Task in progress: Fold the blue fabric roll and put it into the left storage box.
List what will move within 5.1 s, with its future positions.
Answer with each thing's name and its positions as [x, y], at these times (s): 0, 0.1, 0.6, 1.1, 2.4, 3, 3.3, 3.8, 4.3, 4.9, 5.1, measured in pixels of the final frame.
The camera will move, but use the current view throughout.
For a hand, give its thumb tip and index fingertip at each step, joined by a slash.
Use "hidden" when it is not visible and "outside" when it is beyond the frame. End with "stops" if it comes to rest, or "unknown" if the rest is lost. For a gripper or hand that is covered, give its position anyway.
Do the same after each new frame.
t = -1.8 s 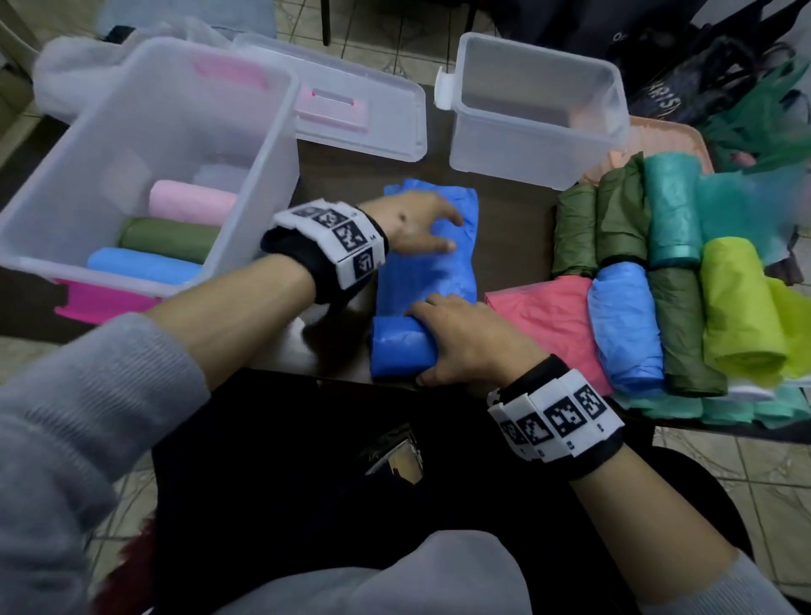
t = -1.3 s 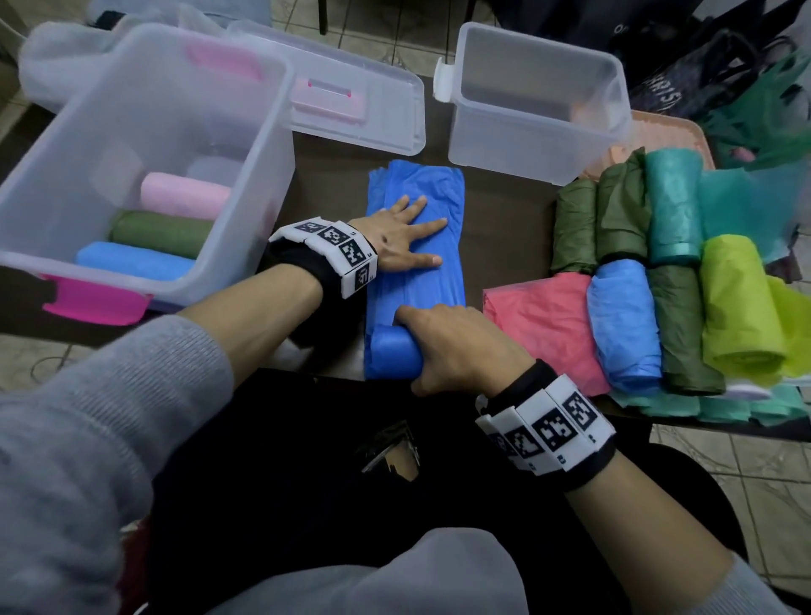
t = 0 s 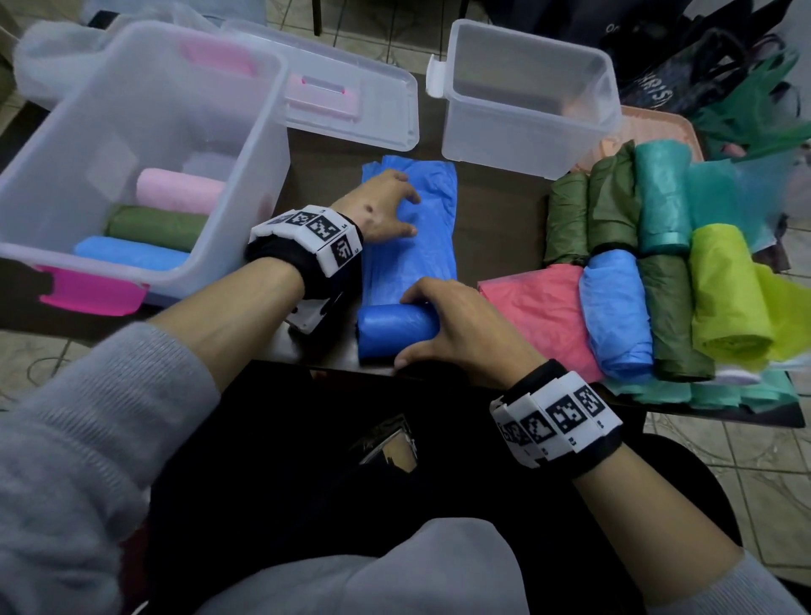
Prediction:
dark blue fabric roll: [405, 279] [406, 279] [407, 263] [414, 254] [432, 275] [436, 270] [433, 266] [430, 282] [440, 278] [435, 276] [429, 275]
left hand: [415, 230]/[416, 198] [414, 225]/[417, 214] [398, 334]/[408, 290] [393, 319]/[407, 277] [413, 322]/[421, 295] [416, 303]/[429, 254] [416, 290]/[431, 254] [424, 303]/[434, 275] [434, 281]/[434, 250] [431, 267]/[435, 246] [430, 266]/[437, 244]
right hand: [389, 363]/[402, 305] [389, 357]/[399, 302] [393, 336]/[405, 283] [446, 321]/[434, 287] [459, 319]/[450, 319] [443, 288]/[441, 253] [449, 275]/[442, 243] [448, 309]/[441, 293] [438, 293]/[449, 264] [429, 308]/[443, 272] [418, 304]/[437, 258]

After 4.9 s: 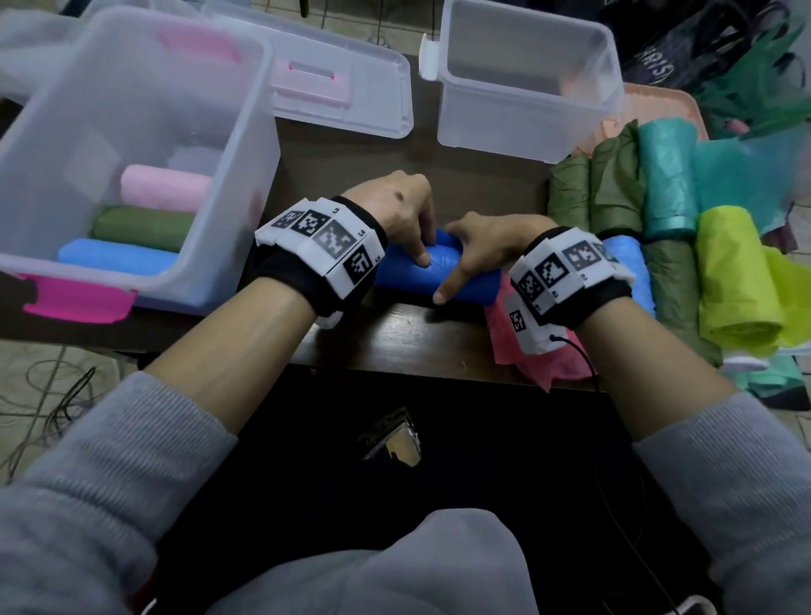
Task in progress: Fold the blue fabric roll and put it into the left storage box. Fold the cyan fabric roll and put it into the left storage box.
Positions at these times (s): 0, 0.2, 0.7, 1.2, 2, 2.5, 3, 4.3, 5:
dark blue fabric roll: [433, 269] [427, 267] [410, 262] [283, 129] [109, 86] [149, 128] [149, 135] [190, 147] [190, 147]
cyan fabric roll: [669, 178] [669, 178] [669, 178] [669, 178] [669, 178] [669, 178] [669, 178] [669, 178] [678, 148]
large clear box with pink latches: [138, 164] [138, 164] [138, 164] [138, 164] [124, 156] [109, 147] [121, 145] [151, 159] [151, 159]
left hand: [429, 260]/[433, 237] [428, 258]/[434, 235] [429, 214]/[424, 193] outside outside outside outside [1, 31]/outside [458, 285]/[428, 245]
right hand: [429, 302]/[442, 263] [416, 298]/[435, 250] [411, 293]/[435, 248] [273, 139]/[299, 157] [136, 125]/[163, 60] [144, 130]/[184, 96] [140, 110]/[111, 61] [330, 102]/[368, 84] [665, 173]/[710, 164]

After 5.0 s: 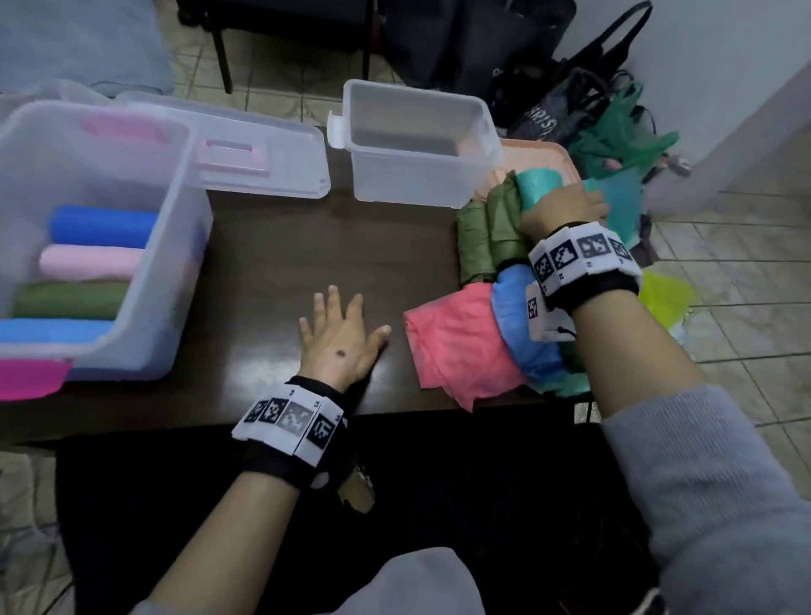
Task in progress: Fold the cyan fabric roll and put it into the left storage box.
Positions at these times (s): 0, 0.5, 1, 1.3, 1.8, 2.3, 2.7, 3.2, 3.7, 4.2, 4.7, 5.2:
cyan fabric roll: [545, 190] [538, 183] [415, 157] [319, 248] [315, 260] [323, 252] [316, 275] [312, 284] [314, 283] [317, 278] [325, 288] [330, 281]
left hand: [385, 324]/[355, 290] [379, 334]/[356, 289] [363, 333]/[347, 288] [277, 298]/[283, 283] [294, 257]/[275, 256] [325, 222]/[307, 214] [327, 215]/[324, 195] [347, 273]/[351, 238] [325, 264]/[331, 219] [324, 319]/[324, 286] [326, 326]/[324, 312] [333, 314]/[334, 284]
right hand: [543, 210]/[575, 200] [519, 221]/[543, 221] [410, 205]/[436, 174] [341, 289]/[336, 249] [329, 298]/[321, 250] [340, 335]/[319, 292] [339, 340]/[313, 297] [333, 336]/[313, 298] [331, 339]/[326, 301] [331, 332]/[319, 285] [360, 331]/[347, 320] [354, 318]/[336, 292]

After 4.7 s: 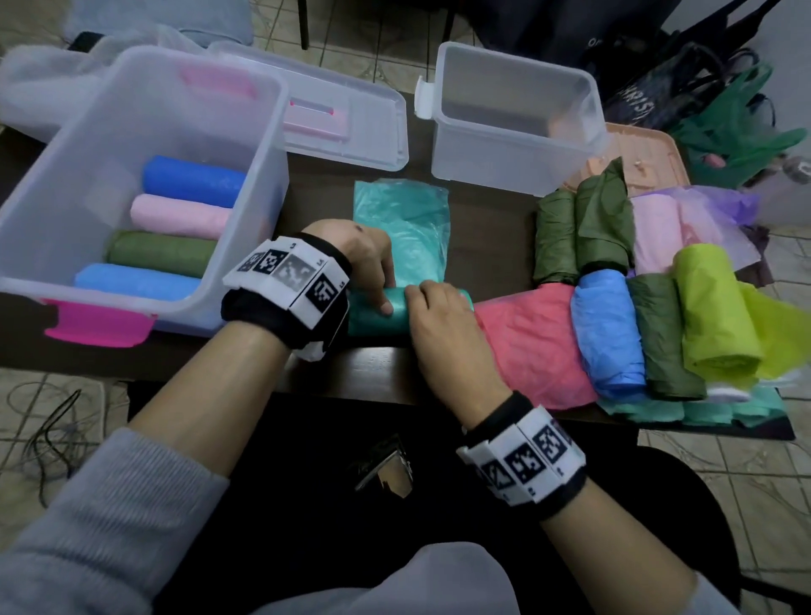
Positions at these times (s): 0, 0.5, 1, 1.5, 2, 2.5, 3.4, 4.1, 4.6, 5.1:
cyan fabric roll: [400, 273] [405, 265] [411, 260] [412, 272] [414, 264] [411, 278] [409, 293] [394, 299] [327, 200] [107, 23]
large clear box with pink latches: [150, 194] [150, 194] [150, 194] [150, 194] [150, 194] [150, 194] [150, 194] [150, 194] [150, 194] [158, 212]
left hand: [391, 310]/[389, 293] [400, 298]/[403, 266] [403, 280]/[400, 257] [407, 280]/[408, 259] [390, 302]/[402, 255] [395, 311]/[392, 279] [396, 282]/[406, 267] [394, 284]/[411, 273] [112, 82]/[128, 42] outside/[13, 226]
right hand: [427, 320]/[412, 305] [420, 305]/[403, 275] [416, 288]/[416, 248] [431, 300]/[422, 262] [427, 279]/[424, 260] [428, 294]/[418, 296] [403, 324]/[410, 247] [378, 320]/[413, 285] [311, 173]/[328, 211] outside/[152, 30]

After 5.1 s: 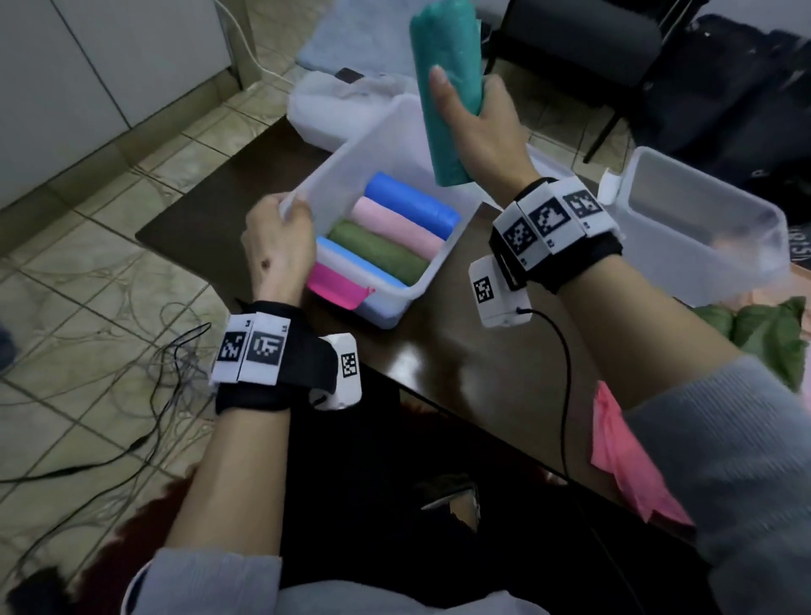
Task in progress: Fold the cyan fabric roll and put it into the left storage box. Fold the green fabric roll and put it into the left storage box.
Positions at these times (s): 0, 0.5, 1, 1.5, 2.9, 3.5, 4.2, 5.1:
cyan fabric roll: [449, 89] [430, 145] [425, 142] [434, 151] [448, 188] stops
olive green fabric roll: [769, 335] [769, 335] [769, 335] [769, 335] [769, 335] [786, 341] [768, 328] [564, 312]
large clear box with pink latches: [387, 216] [409, 196] [400, 193] [411, 195] [414, 208] stops
clear lid with pink handle: [547, 165] [547, 165] [547, 165] hidden [536, 149] [522, 155] stops
left hand: [294, 195]/[295, 196] [285, 207]/[296, 207] [279, 211]/[294, 207] [291, 207]/[304, 204] [318, 177]/[293, 163] [593, 333]/[584, 299] [570, 382]/[557, 334] [537, 339]/[517, 295]
right hand: [434, 69]/[456, 95] [423, 146]/[457, 136] [450, 169]/[445, 127] [451, 171]/[459, 155] [516, 188]/[516, 183] [779, 312]/outside [737, 342]/[758, 342] [567, 340]/[579, 307]

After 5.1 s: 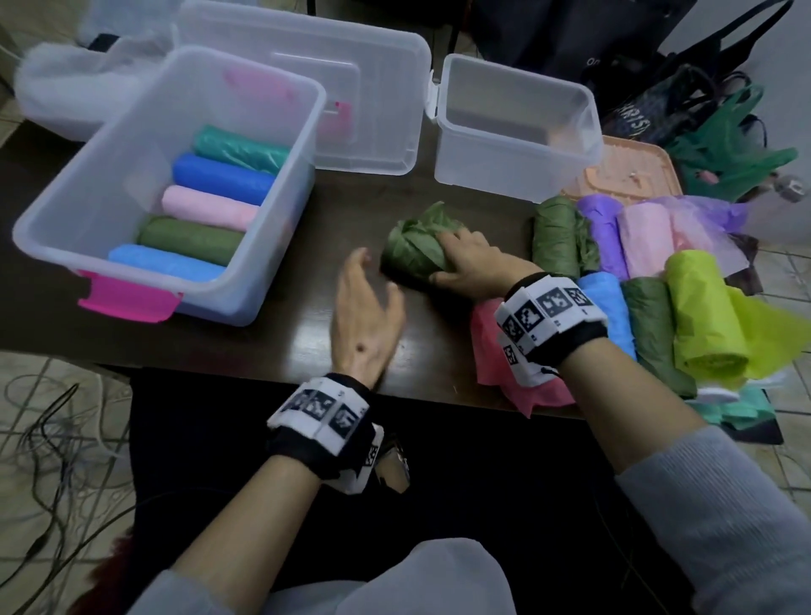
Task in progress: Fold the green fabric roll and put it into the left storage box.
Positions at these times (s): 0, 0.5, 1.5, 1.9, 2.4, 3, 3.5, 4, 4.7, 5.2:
olive green fabric roll: [424, 247] [421, 264] [416, 265] [409, 274] [413, 278] [415, 284] [417, 284] [423, 272] [415, 254] [424, 254]
left hand: [395, 284]/[364, 246] [377, 233]/[365, 236] [418, 220]/[409, 213] [422, 236]/[432, 215] [429, 274]/[437, 229] [433, 278]/[437, 231] [425, 271]/[430, 224] [420, 250]/[415, 256] [408, 251]/[386, 260] [414, 298]/[410, 253]
right hand: [429, 274]/[436, 237] [432, 205]/[447, 203] [414, 332]/[407, 278] [409, 331]/[404, 285] [415, 344]/[410, 302] [413, 355]/[421, 310] [412, 347]/[423, 302] [411, 307]/[418, 294] [412, 302]/[426, 263] [422, 291]/[428, 265]

